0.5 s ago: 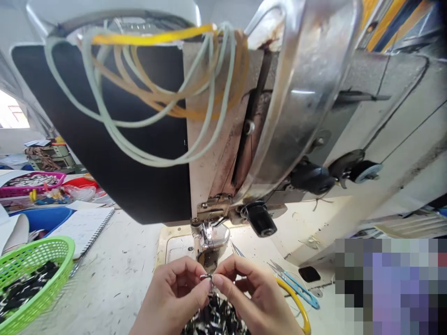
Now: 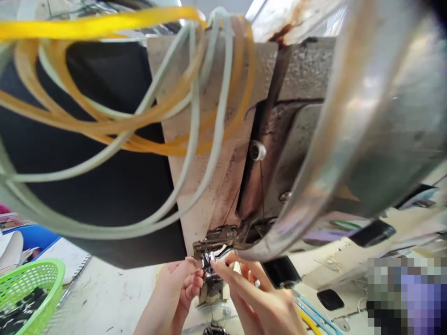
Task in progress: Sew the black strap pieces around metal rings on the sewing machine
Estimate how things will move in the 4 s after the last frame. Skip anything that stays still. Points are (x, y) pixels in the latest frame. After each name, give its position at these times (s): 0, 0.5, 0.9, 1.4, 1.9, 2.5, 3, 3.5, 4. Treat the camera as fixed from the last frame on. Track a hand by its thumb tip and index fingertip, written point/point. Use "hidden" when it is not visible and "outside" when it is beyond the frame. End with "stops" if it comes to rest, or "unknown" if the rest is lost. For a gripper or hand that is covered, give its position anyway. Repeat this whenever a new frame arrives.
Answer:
black strap piece with metal ring: hidden hidden hidden hidden outside outside outside outside (209, 298)
left hand: (203, 257)/(194, 262) (200, 255)/(196, 261) (200, 251)/(198, 256) outside outside outside outside outside (220, 297)/(206, 308)
right hand: (232, 286)/(208, 266) (231, 281)/(208, 264) outside outside outside outside outside outside (215, 295)/(215, 307)

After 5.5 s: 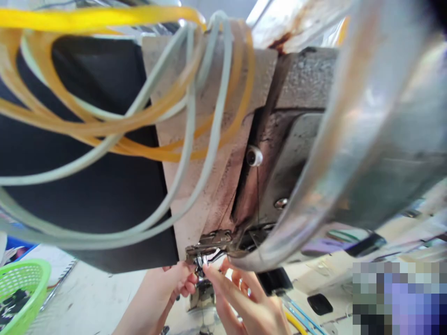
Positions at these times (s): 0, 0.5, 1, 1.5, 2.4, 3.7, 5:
black strap piece with metal ring: hidden hidden hidden outside outside outside (199, 270)
left hand: (195, 263)/(196, 276) (202, 257)/(194, 266) (180, 325)/outside outside outside outside (196, 263)/(195, 271)
right hand: (228, 288)/(204, 276) (239, 296)/(224, 289) outside outside outside outside (232, 286)/(206, 275)

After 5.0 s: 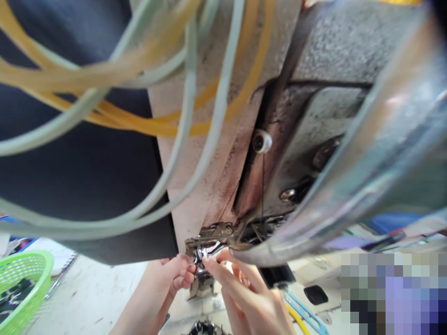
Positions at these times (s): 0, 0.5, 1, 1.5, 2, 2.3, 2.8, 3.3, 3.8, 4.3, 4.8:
black strap piece with metal ring: hidden hidden outside outside outside outside outside (203, 279) (201, 264) hidden hidden
left hand: (196, 256)/(194, 264) (195, 249)/(193, 255) outside outside outside outside outside (207, 273)/(195, 287) (198, 258)/(192, 264) (201, 250)/(195, 258) (181, 307)/(178, 322)
right hand: (232, 279)/(206, 268) (227, 334)/(211, 333) outside outside outside outside outside (209, 282)/(206, 280) (230, 279)/(205, 270) (240, 285)/(221, 280) outside

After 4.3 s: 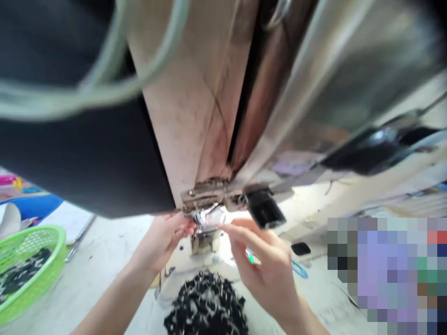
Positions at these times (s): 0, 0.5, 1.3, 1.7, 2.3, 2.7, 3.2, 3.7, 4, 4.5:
black strap piece with metal ring: hidden hidden (217, 302) (213, 298) (208, 301) (208, 304) (208, 301) (207, 291) (205, 274) (200, 227)
left hand: (201, 215)/(195, 222) (184, 260)/(183, 271) (221, 309)/(221, 307) (215, 301)/(216, 296) (212, 301)/(211, 287) (210, 303)/(205, 297) (206, 303)/(210, 300) (205, 291)/(207, 292) (210, 278)/(205, 282) (200, 221)/(193, 230)
right hand: (236, 240)/(219, 237) (206, 318)/(202, 322) (217, 293)/(218, 293) (218, 298)/(214, 295) (231, 301)/(209, 306) (227, 299)/(213, 277) (207, 303)/(206, 300) (209, 288)/(209, 296) (206, 265)/(207, 276) (228, 237)/(205, 228)

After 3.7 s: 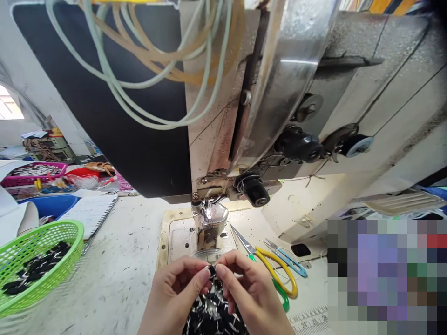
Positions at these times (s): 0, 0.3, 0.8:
black strap piece with metal ring: (212, 270) (211, 255) (206, 217)
left hand: (211, 270)/(212, 273) (216, 257)/(211, 263) (206, 212)/(200, 221)
right hand: (214, 264)/(214, 276) (213, 246)/(212, 259) (230, 226)/(211, 218)

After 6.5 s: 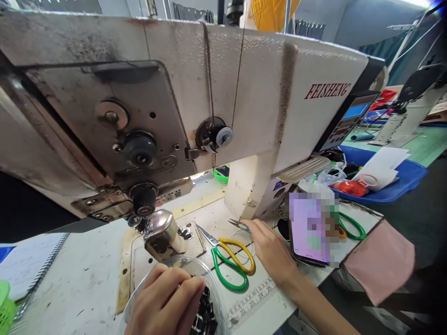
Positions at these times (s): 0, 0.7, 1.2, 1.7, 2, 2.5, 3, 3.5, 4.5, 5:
light blue thread snips: (241, 226) (222, 257) (208, 260) (190, 264) (155, 237) (144, 239) (171, 262) (163, 234) (167, 239) (169, 230)
left hand: (192, 283)/(202, 284) (135, 262)/(143, 264) (97, 228)/(100, 234) (106, 226)/(107, 225) (111, 225)/(110, 222) (116, 224)/(110, 219) (129, 265)/(147, 245) (128, 236)/(135, 237) (124, 223)/(126, 221) (127, 221)/(130, 219)
right hand: (257, 235)/(238, 223) (208, 259)/(210, 260) unknown

